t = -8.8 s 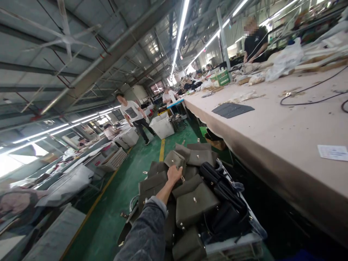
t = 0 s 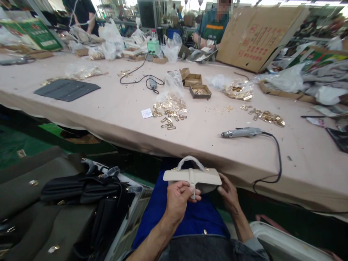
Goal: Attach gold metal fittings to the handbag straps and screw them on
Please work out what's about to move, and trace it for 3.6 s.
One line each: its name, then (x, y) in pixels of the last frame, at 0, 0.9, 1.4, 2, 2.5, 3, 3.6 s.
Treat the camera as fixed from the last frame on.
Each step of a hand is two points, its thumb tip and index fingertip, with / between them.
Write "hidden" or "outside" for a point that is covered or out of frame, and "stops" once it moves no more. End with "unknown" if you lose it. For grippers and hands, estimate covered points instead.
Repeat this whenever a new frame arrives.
cream handbag: (192, 181) hidden hidden (187, 197) (182, 198) stops
gold metal fitting: hidden hidden (260, 110) (243, 138) (182, 187) stops
right hand: (219, 186)/(219, 174) (230, 177)/(225, 167) (260, 116)/(267, 116) (238, 142)/(238, 132) (185, 186)/(183, 185) (183, 186)/(181, 185) (181, 187)/(185, 191)

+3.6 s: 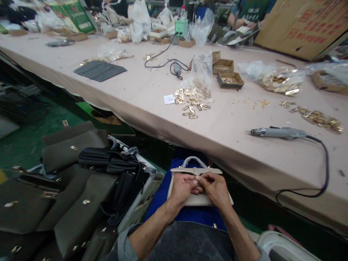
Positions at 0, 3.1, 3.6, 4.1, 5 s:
cream handbag: (199, 188) hidden hidden (188, 185) (198, 190)
gold metal fitting: (197, 178) hidden hidden hidden (200, 169)

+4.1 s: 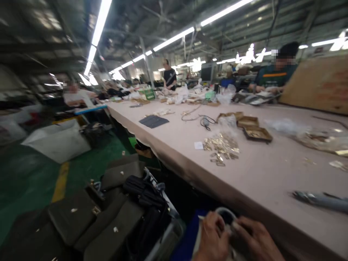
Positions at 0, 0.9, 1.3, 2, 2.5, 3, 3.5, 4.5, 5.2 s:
cream handbag: (217, 243) outside outside outside stops
gold metal fitting: hidden (233, 229) (230, 231) (228, 232) (228, 230) (228, 228) (229, 230) (229, 233) (226, 232)
left hand: (226, 221)/(224, 215) (233, 233)/(235, 238) (229, 235)/(233, 240) (227, 235)/(230, 241) (224, 225)/(226, 240) (225, 227)/(227, 240) (225, 227)/(227, 243) (226, 235)/(229, 245) (222, 235)/(227, 240)

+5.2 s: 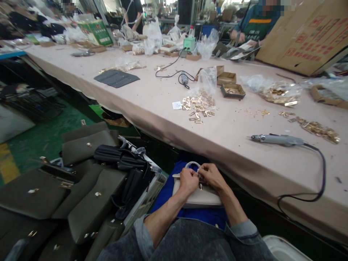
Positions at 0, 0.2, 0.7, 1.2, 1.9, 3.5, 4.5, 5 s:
cream handbag: (198, 191) (198, 191) (198, 191) (199, 190) (194, 201) (195, 178) (196, 185) (196, 189)
gold metal fitting: (198, 173) (199, 173) (198, 172) (199, 170) (198, 177) (196, 168) (193, 168) (196, 172)
gold slotted metal plate: hidden hidden hidden hidden hidden (196, 117) (201, 146) (198, 166)
left hand: (195, 175)/(199, 177) (196, 175)/(198, 177) (198, 175)/(200, 177) (204, 177)/(201, 176) (201, 183)/(199, 183) (197, 168)/(195, 169) (195, 168)/(197, 171) (199, 172)/(201, 173)
right hand: (199, 170)/(201, 175) (200, 171)/(200, 174) (198, 169)/(201, 174) (199, 167)/(200, 172) (200, 176)/(201, 181) (199, 118)/(198, 119) (201, 146)/(201, 143) (198, 165)/(197, 166)

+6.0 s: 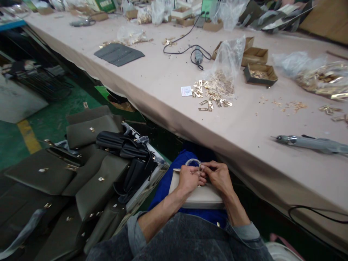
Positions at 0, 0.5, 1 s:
right hand: (201, 166)/(201, 166) (206, 170)/(200, 168) (206, 171)/(201, 169)

